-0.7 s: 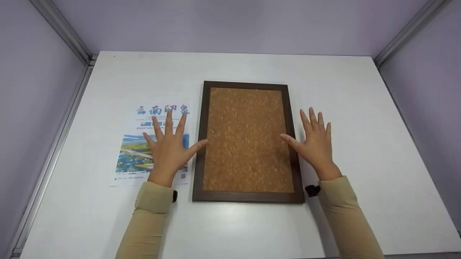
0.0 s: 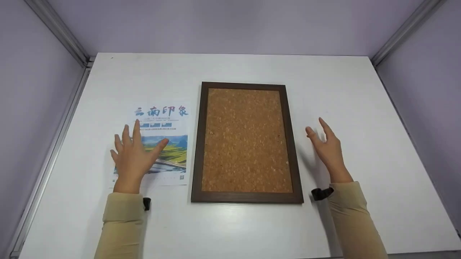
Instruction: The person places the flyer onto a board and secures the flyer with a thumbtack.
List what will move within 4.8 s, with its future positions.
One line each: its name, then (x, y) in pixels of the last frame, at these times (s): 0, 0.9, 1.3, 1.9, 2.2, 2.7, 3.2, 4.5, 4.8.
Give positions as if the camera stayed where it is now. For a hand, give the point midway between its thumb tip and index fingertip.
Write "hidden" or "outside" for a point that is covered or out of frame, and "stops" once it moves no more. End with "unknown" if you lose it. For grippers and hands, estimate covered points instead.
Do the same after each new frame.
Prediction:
colorful landscape travel flyer: (152, 143) (152, 143) (152, 143) (151, 141) (151, 140) (149, 134) (156, 126) stops
left hand: (155, 130) (128, 145) (128, 150) (126, 148) (127, 147) (124, 143) (127, 136) (130, 138) unknown
right hand: (313, 122) (309, 134) (300, 139) (292, 153) (292, 154) (292, 155) (292, 155) (243, 147) (236, 146)

